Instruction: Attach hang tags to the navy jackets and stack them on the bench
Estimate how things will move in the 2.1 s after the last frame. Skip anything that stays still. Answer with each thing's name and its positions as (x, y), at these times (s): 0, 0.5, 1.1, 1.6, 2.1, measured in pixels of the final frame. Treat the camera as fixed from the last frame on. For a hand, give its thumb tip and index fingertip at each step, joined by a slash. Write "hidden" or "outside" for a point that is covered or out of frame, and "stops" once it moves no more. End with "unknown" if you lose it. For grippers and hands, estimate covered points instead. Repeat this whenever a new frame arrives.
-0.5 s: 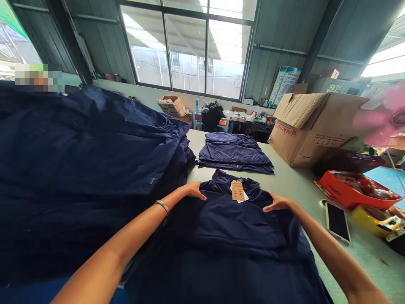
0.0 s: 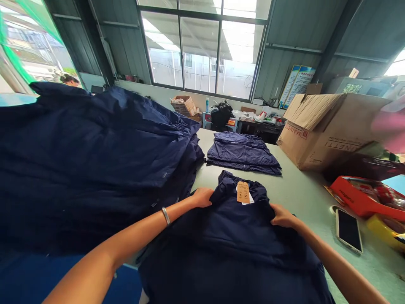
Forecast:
navy jacket with hang tags: (234, 249) (230, 251) (108, 214) (138, 146) (133, 160)
left hand: (209, 203)/(210, 200) (173, 227)/(174, 224) outside (99, 88)/(80, 78) (135, 118)/(132, 111)

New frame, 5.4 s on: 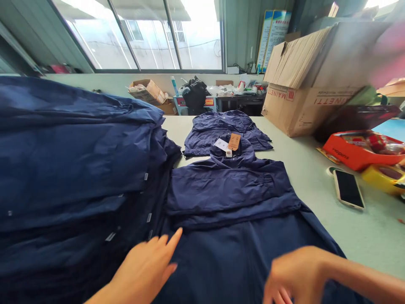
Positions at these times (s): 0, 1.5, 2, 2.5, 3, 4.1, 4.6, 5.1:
navy jacket with hang tags: (240, 224) (235, 208) (236, 209) (233, 212) stops
left hand: (168, 267)/(181, 237) (222, 161)/(224, 154) (227, 159)/(230, 157) (226, 157)/(228, 156) (226, 157)/(228, 157) (228, 155)/(229, 159) (230, 158)/(230, 159) (227, 154)/(227, 162)
right hand: (281, 303)/(260, 296) (232, 161)/(232, 160) (230, 162)/(232, 161) (229, 163)/(236, 163) (229, 162)/(236, 162) (232, 159)/(237, 161) (231, 160)/(234, 156) (235, 161)/(234, 163)

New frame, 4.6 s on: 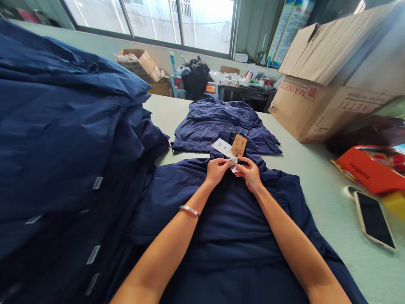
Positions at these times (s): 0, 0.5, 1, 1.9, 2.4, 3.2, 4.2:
left hand: (234, 161)/(232, 163) (230, 156)/(228, 166) (229, 157)/(229, 166) (240, 177)/(239, 181) (232, 161)/(234, 168) (237, 168)/(236, 170) (224, 153)/(226, 159)
right hand: (235, 165)/(238, 160) (240, 167)/(238, 169) (235, 167)/(236, 169) (247, 159)/(248, 156) (248, 162)/(248, 160) (243, 159)/(244, 157) (245, 157)/(243, 158)

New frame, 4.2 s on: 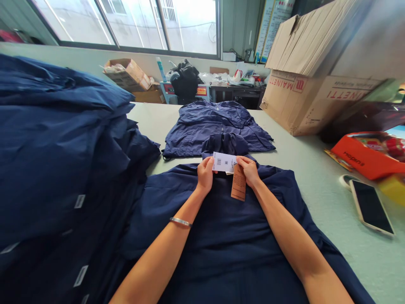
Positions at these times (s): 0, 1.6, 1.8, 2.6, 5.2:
navy jacket with hang tags: (228, 236) (228, 237) (228, 236) (228, 237) (228, 273)
left hand: (213, 156)/(217, 162) (218, 161)/(218, 161) (216, 161)/(217, 160) (217, 161)/(219, 160) (185, 209)/(184, 203)
right hand: (236, 158)/(235, 158) (242, 158)/(243, 155) (245, 156)/(246, 154) (260, 151)/(254, 154) unknown

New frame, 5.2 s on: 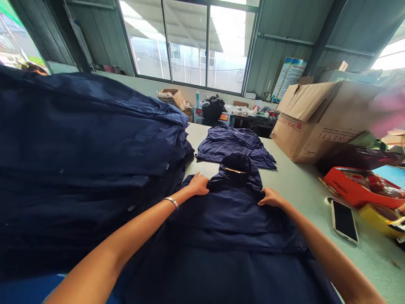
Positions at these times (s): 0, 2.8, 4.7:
navy jacket with hang tags: (228, 241) (83, 142) (130, 132)
navy jacket with hang tags: (235, 145) (229, 147) (242, 227)
left hand: (208, 191)/(207, 188) (153, 109)/(154, 106) (197, 221)/(192, 235)

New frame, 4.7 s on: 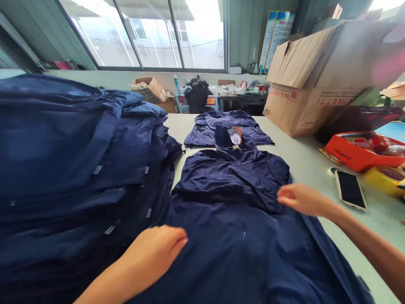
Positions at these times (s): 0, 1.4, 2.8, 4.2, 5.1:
navy jacket with hang tags: (244, 224) (236, 206) stops
left hand: (190, 230)/(188, 245) (226, 160)/(230, 156) (229, 162)/(234, 157) (230, 156)/(232, 157) (230, 156)/(232, 157)
right hand: (273, 189)/(271, 190) (231, 159)/(231, 156) stops

